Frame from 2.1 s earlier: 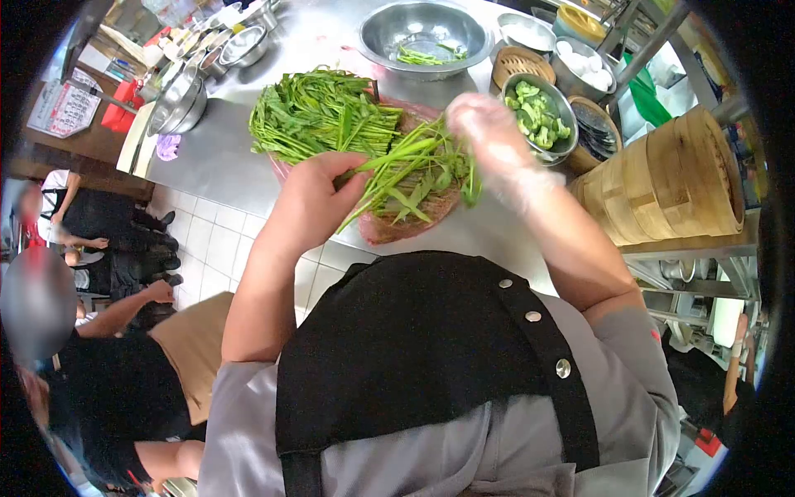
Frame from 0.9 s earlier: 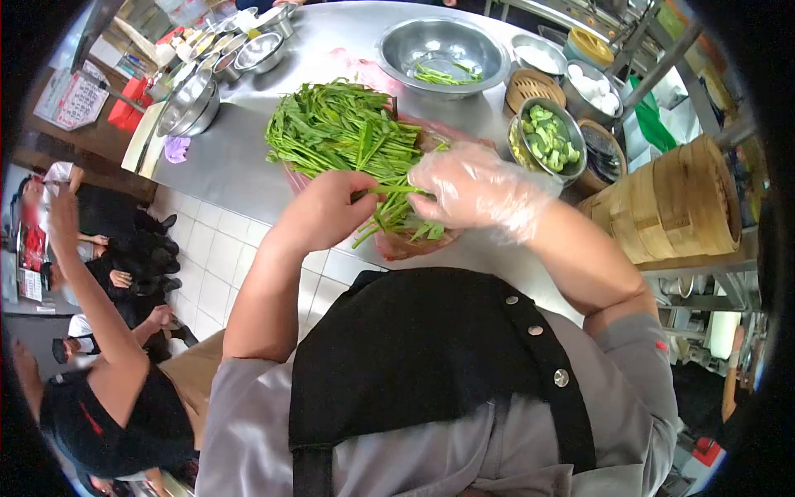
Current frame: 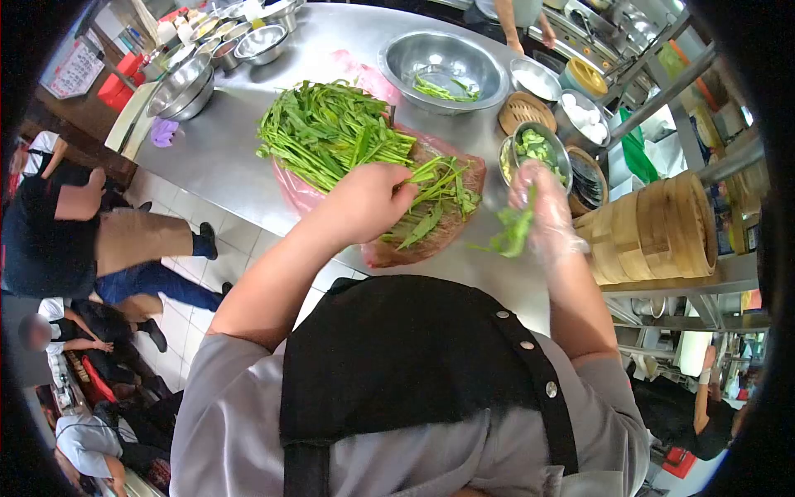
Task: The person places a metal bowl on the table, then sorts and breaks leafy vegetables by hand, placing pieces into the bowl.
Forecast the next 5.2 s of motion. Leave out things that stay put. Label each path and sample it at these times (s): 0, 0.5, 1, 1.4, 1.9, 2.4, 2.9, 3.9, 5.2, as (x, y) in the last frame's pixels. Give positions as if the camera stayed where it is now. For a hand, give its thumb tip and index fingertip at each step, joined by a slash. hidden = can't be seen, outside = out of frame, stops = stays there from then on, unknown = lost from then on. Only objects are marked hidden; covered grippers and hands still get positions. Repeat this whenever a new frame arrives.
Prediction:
water spinach stalks: hidden (341, 184) (257, 175) (252, 119) (330, 118) (323, 89) (283, 88) (310, 124) (318, 164)
left hand: (411, 190)/(405, 189) (341, 171)/(333, 182) (246, 155)/(248, 159) (248, 110)/(250, 114) (335, 126)/(335, 128) (319, 103)/(325, 106) (271, 103)/(271, 87) (282, 131)/(285, 149) (301, 164)/(305, 174)
right hand: (526, 166)/(526, 179) (523, 250)/(521, 262) (518, 241)/(518, 254) (516, 244)/(518, 254) (517, 246)/(515, 256) (381, 189)/(381, 180) (411, 170)/(416, 158) (349, 128)/(353, 119) (338, 156)/(345, 155)

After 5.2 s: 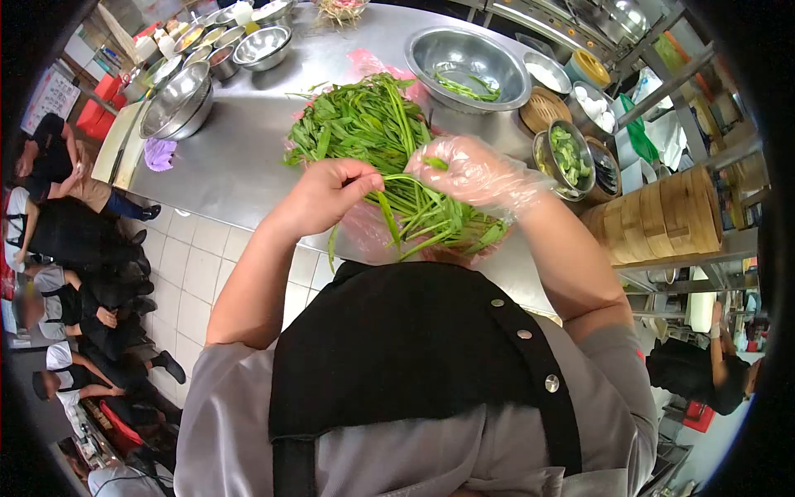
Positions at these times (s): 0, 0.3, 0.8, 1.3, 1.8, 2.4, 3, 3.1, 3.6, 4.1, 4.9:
water spinach stalks: (395, 179) (394, 175) (359, 186) (370, 187) hidden hidden hidden hidden hidden hidden hidden
water spinach stalks: hidden hidden hidden hidden hidden (396, 104) (417, 64) (413, 67) (411, 120) (421, 135) (421, 122)
left hand: (378, 180)/(377, 189) (383, 178)/(379, 185) (354, 180)/(353, 187) (361, 188)/(363, 191) (376, 129)/(374, 125) (411, 134)/(394, 136) (396, 95)/(391, 95) (382, 94)/(378, 97) (376, 134)/(370, 131) (383, 148)/(375, 148) (381, 148)/(376, 144)
right hand: (420, 171)/(420, 168) (415, 183)/(412, 177) (490, 18)/(500, 22) (481, 52)/(481, 53) (540, 185)/(539, 189) (502, 225)/(513, 220) (523, 235)/(527, 225) (523, 231)/(526, 222) (533, 157)/(528, 141) (470, 159)/(473, 150) (552, 111)/(542, 110)

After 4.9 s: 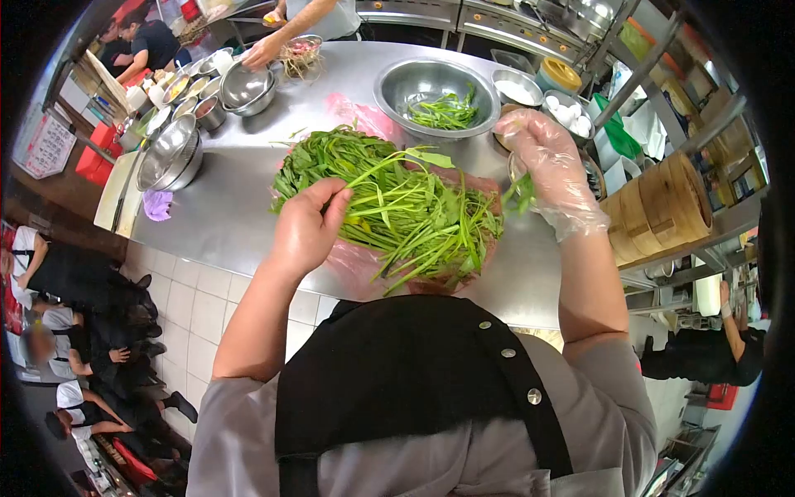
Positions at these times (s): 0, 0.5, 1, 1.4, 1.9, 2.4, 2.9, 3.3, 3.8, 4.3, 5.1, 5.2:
water spinach stalks: (383, 165) (389, 192) (388, 189) (381, 197) (384, 196) (377, 188) (382, 192) (373, 187) hidden hidden hidden hidden
left hand: (347, 195)/(344, 191) (364, 209)/(361, 199) (354, 212)/(352, 206) (353, 217)/(351, 210) (359, 218)/(354, 205) (356, 211)/(355, 207) (358, 218)/(356, 216) (352, 211)/(350, 212) (437, 256)/(441, 221) (370, 260)/(369, 236) (360, 244)/(354, 252) (362, 231)/(363, 251)
right hand: (503, 134)/(495, 135) (431, 192)/(426, 176) (521, 103)/(515, 117) (525, 123)/(513, 125) (434, 216)/(436, 208) (417, 220)/(417, 210) (477, 154)/(474, 159) (585, 167)/(575, 176) (559, 166)/(556, 176) (477, 50)/(488, 42) (489, 186)/(489, 173) (499, 200)/(499, 186)

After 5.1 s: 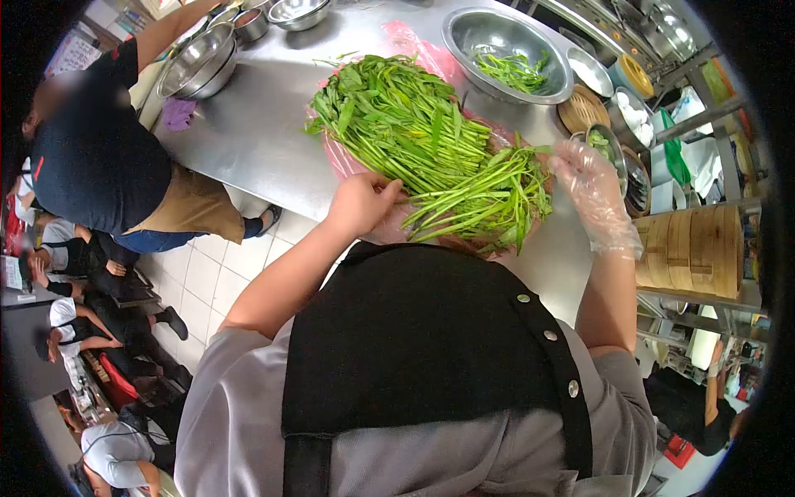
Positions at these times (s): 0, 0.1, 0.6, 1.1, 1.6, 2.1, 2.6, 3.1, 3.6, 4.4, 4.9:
large pile of water spinach: (397, 122) (397, 122) (397, 122) (397, 122) (397, 122) (397, 122) (397, 122) (402, 108) (385, 94) (413, 103) (413, 103)
small bundle of water spinach stems: (487, 199) (487, 199) (487, 199) (487, 199) (487, 199) (487, 204) (472, 208) (472, 208) (472, 208) (487, 190) (489, 188)
bunch of leafy water spinach: hidden hidden (378, 158) (365, 165) (365, 160) (348, 152) (352, 149) (357, 151) (345, 158) (348, 164) (265, 120)
left hand: (399, 185)/(389, 193) (404, 172)/(399, 193) (410, 159)/(403, 182) (390, 180)/(388, 189) (396, 177)/(394, 184) (369, 163)/(369, 167) (383, 161)/(384, 164) (395, 170)/(395, 164) (380, 181)/(384, 178) (379, 180)/(386, 177) (289, 128)/(292, 127)
right hand: (556, 163)/(557, 149) (561, 181)/(563, 166) (537, 206)/(539, 192) (536, 209)/(538, 195) (441, 197)/(444, 187) (459, 227)/(463, 222) (458, 179)/(461, 144) (432, 184)/(442, 109) (448, 112)/(428, 74) (464, 214)/(469, 207) (461, 212)/(462, 202)

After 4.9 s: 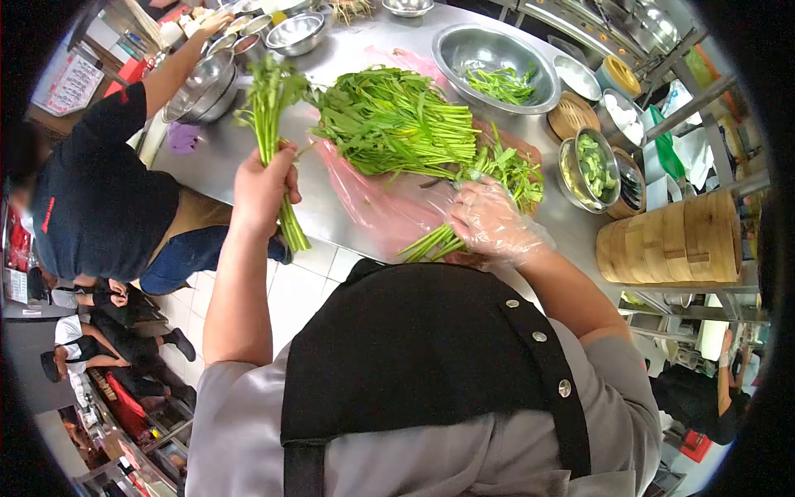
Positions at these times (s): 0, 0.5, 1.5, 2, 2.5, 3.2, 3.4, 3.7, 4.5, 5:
small bundle of water spinach stems: (482, 199) (483, 200) (515, 212) stops
bunch of leafy water spinach: (270, 143) (363, 114) (381, 109) stops
single water spinach stalk: hidden hidden (378, 54) (436, 166) (418, 166) (439, 208) (455, 202) hidden hidden hidden
single water spinach stalk: hidden hidden hidden hidden hidden hidden hidden hidden (351, 39) (436, 145)
left hand: (291, 150)/(294, 149) (361, 123)/(347, 109) (357, 81)/(355, 77) (408, 169)/(410, 163) (388, 175)/(385, 168) (433, 217)/(435, 209) (454, 210)/(454, 202) (384, 119)/(378, 113) (339, 65)/(337, 67) (406, 154)/(407, 157)
right hand: (457, 223)/(458, 214) (456, 228)/(457, 214) (499, 214)/(503, 199) (478, 187)/(472, 170) (508, 140)/(496, 146) (443, 215)/(448, 213) (501, 179)/(495, 183) (561, 177)/(552, 187) (545, 184)/(536, 192) (513, 152)/(511, 139)

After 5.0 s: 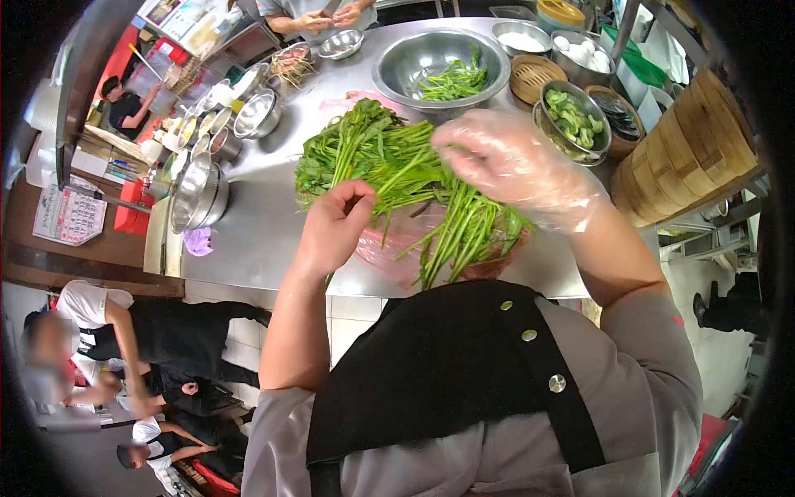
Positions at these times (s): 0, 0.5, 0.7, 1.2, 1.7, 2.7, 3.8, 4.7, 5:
single water spinach stalk: (395, 178) (404, 195) (418, 200) (414, 221) (433, 198) hidden hidden hidden hidden
single water spinach stalk: hidden hidden hidden hidden hidden (342, 159) (362, 134) (413, 194) (416, 192)
left hand: (370, 198)/(374, 200) (381, 209)/(386, 209) (395, 218)/(396, 219) (417, 233)/(415, 233) (427, 205)/(425, 204) (341, 171)/(335, 170) (330, 150)/(333, 155) (387, 193)/(383, 190) (394, 196)/(390, 191)
right hand: (454, 155)/(446, 143) (439, 192)/(445, 183) (448, 189)/(454, 184) (428, 233)/(433, 224) (438, 195)/(438, 201) (492, 156)/(493, 169) (497, 134)/(494, 130) (449, 203)/(447, 199) (448, 195)/(441, 193)

